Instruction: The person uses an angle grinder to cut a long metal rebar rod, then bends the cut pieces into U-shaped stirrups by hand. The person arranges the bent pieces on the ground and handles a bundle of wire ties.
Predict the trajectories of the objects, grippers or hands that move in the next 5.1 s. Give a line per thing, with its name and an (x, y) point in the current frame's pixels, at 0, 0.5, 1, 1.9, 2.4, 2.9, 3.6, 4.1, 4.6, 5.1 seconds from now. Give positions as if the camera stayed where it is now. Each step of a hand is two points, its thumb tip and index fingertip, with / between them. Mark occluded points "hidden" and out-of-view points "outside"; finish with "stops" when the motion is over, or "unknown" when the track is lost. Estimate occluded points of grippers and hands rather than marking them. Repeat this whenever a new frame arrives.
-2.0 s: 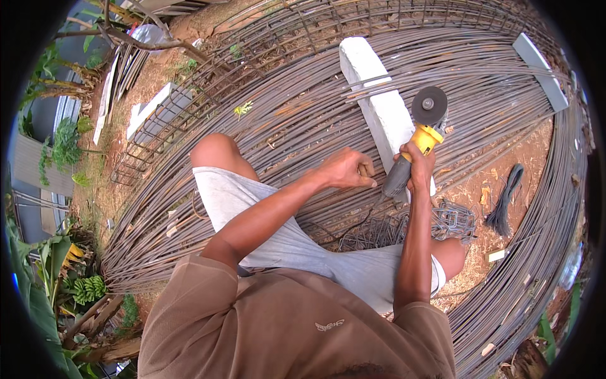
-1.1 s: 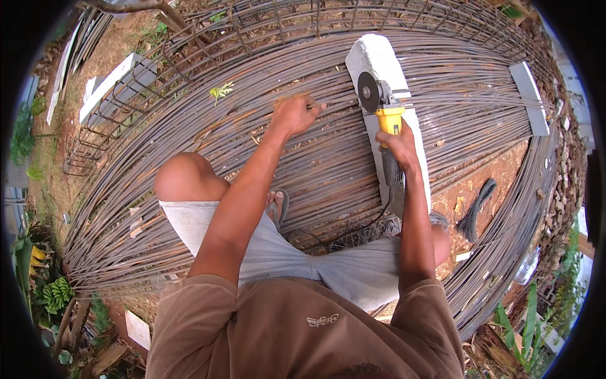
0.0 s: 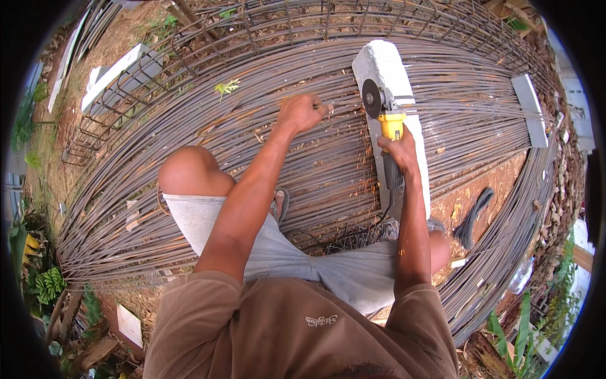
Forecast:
yellow angle grinder: (392, 128) (390, 135) (377, 143) (375, 145) stops
bent rebar end piece: (309, 108) (291, 120) (301, 116) (298, 116) (296, 118) stops
left hand: (334, 108)/(318, 104) (312, 118)/(297, 116) (327, 115)/(310, 114) stops
right hand: (382, 140)/(389, 128) (376, 147)/(381, 135) (367, 154)/(374, 140) (364, 155)/(373, 142) (358, 152)/(367, 143) stops

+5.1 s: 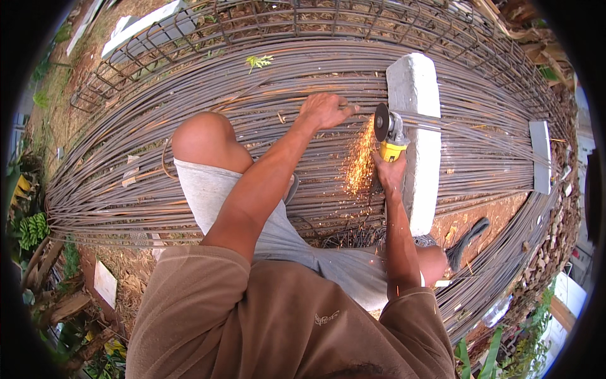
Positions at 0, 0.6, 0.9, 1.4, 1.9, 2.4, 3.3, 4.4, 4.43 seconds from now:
yellow angle grinder: (391, 152) (390, 152) (391, 153) (391, 152) (391, 152) (388, 158) (395, 140) (453, 168) (456, 168)
bent rebar end piece: (332, 108) (331, 109) (331, 109) (332, 108) (330, 108) (323, 94) hidden hidden hidden
left hand: (360, 111)/(345, 107) (358, 111)/(343, 106) (359, 112)/(344, 106) (359, 112)/(344, 106) (359, 111)/(344, 106) (354, 97)/(339, 96) unknown
right hand: (376, 153)/(386, 145) (376, 154)/(386, 147) (377, 153)/(387, 146) (378, 153)/(387, 146) (377, 154)/(387, 146) (375, 164)/(386, 154) (390, 147)/(399, 139) (466, 197)/(466, 192) (467, 199)/(467, 194)

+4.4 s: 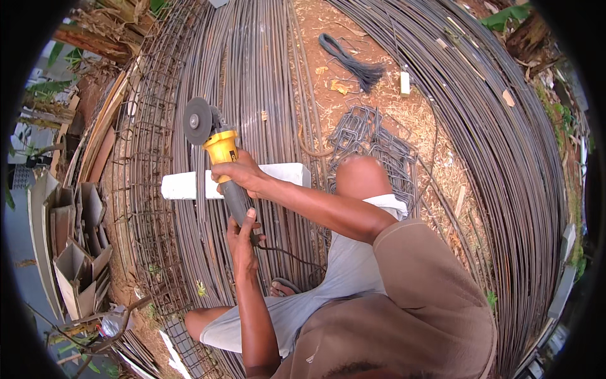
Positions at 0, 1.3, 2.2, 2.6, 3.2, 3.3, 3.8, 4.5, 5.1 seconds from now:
yellow angle grinder: (223, 154) (154, 327) (209, 253) (212, 250) stops
rusty U-shaped rebar piece: (243, 363) (243, 363) (243, 363) (243, 363) (243, 363) (250, 352) (220, 364) hidden hidden
left hand: (252, 212)/(249, 213) (166, 319)/(167, 319) (219, 248)/(221, 251) (218, 244)/(234, 250) (271, 332)/(264, 331) (280, 334)/(274, 333) (248, 358)/(255, 362) unknown
right hand: (214, 176)/(217, 167) (235, 195)/(231, 171) (241, 179)/(239, 165) (244, 175)/(245, 158) (242, 177)/(242, 162) (241, 179)/(242, 162) (242, 182)/(243, 163) (273, 350)/(282, 344) (217, 303)/(245, 277)

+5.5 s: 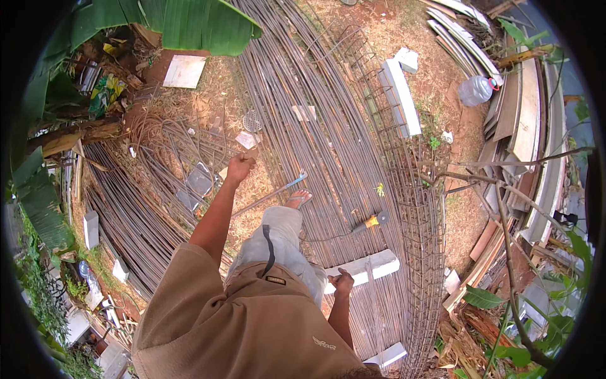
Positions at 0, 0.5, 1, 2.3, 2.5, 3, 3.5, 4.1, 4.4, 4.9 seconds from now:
bent rebar end piece: (329, 51) (329, 51) (329, 51) (329, 51) (336, 51) (341, 8) outside outside outside hidden
left hand: (254, 161)/(254, 160) (262, 187)/(262, 189) (295, 127)/(296, 130) (344, 47)/(336, 43) (343, 42)/(339, 43) outside outside (339, 32)/(336, 35) (341, 17)/(339, 18) (400, 49)/(403, 54)
right hand: (343, 270)/(338, 268) (396, 198)/(399, 192) (462, 138)/(460, 136) (345, 134)/(342, 140) (336, 140)/(333, 145) (343, 127)/(341, 131) (368, 102)/(364, 112) (369, 93)/(364, 95) (351, 126)/(346, 126) (286, 106)/(284, 109)

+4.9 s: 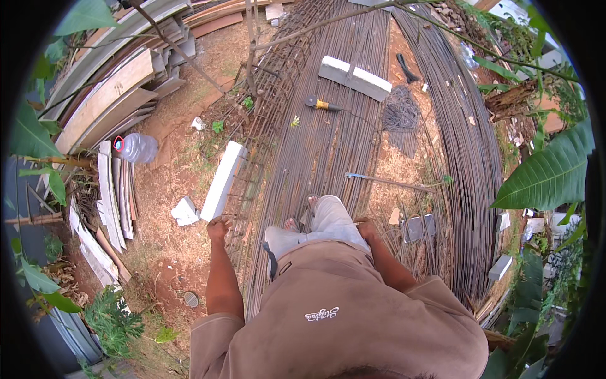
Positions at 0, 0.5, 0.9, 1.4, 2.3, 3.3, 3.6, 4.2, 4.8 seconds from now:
leafy tree branch: (445, 30) (240, 66) outside outside hidden hidden hidden hidden hidden
left hand: (225, 222)/(222, 216) (427, 18)/(418, 28) outside outside (412, 21)/(410, 19) (422, 23)/(422, 24) (435, 37)/(433, 38) (462, 43)/(462, 45) (410, 49)/(407, 50)
right hand: (354, 229)/(355, 228) (370, 229)/(369, 230) (403, 232)/(401, 230) (407, 219)/(404, 217) (475, 114)/(473, 115) (464, 57)/(464, 59) (459, 43)/(458, 47) (454, 37)/(453, 39) (414, 68)/(414, 66)

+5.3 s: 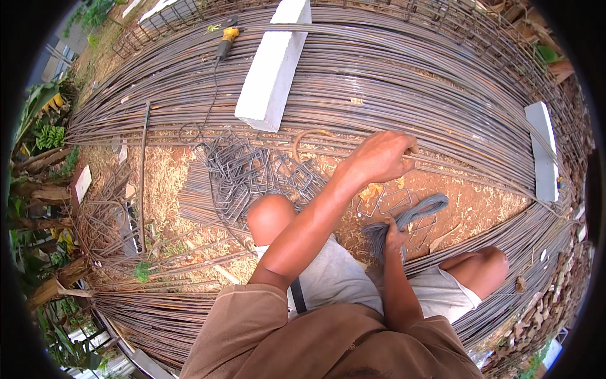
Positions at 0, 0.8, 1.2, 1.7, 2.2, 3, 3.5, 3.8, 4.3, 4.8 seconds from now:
bundle of tie wire: (402, 220) (470, 190) stops
rectangular steel stirrup: (419, 234) (419, 234) (419, 229) (411, 221) (415, 192) (434, 160) (411, 155) (375, 119) (372, 136) (361, 110)
rectangular steel stirrup: (400, 206) (400, 206) (400, 206) (400, 206) (393, 194) (408, 161) (383, 148) (346, 103) (350, 118) (353, 101)
rectangular steel stirrup: hidden (398, 201) (398, 201) (398, 201) (398, 201) (398, 201) (398, 201) (398, 201) (402, 194) (406, 191)
rectangular steel stirrup: (369, 200) (369, 200) (369, 200) (369, 200) (369, 200) (369, 200) (369, 200) (369, 200) (369, 200) (393, 200)
left hand: (409, 162)/(408, 151) (385, 167)/(384, 155) (387, 176)/(388, 164) (387, 176)/(384, 164) (391, 176)/(388, 160) (424, 153)/(397, 136) (422, 147)/(416, 146) (382, 114)/(377, 119) (380, 108)/(375, 118) (373, 123)/(375, 100)
right hand: (390, 217)/(397, 221) (431, 220)/(436, 221) (404, 218)/(419, 227) (405, 217)/(408, 222) (412, 194)/(433, 193) (442, 174)/(435, 159) (449, 166)/(438, 151) (454, 186)/(465, 176) (383, 191)/(391, 198) (410, 190)/(407, 187)

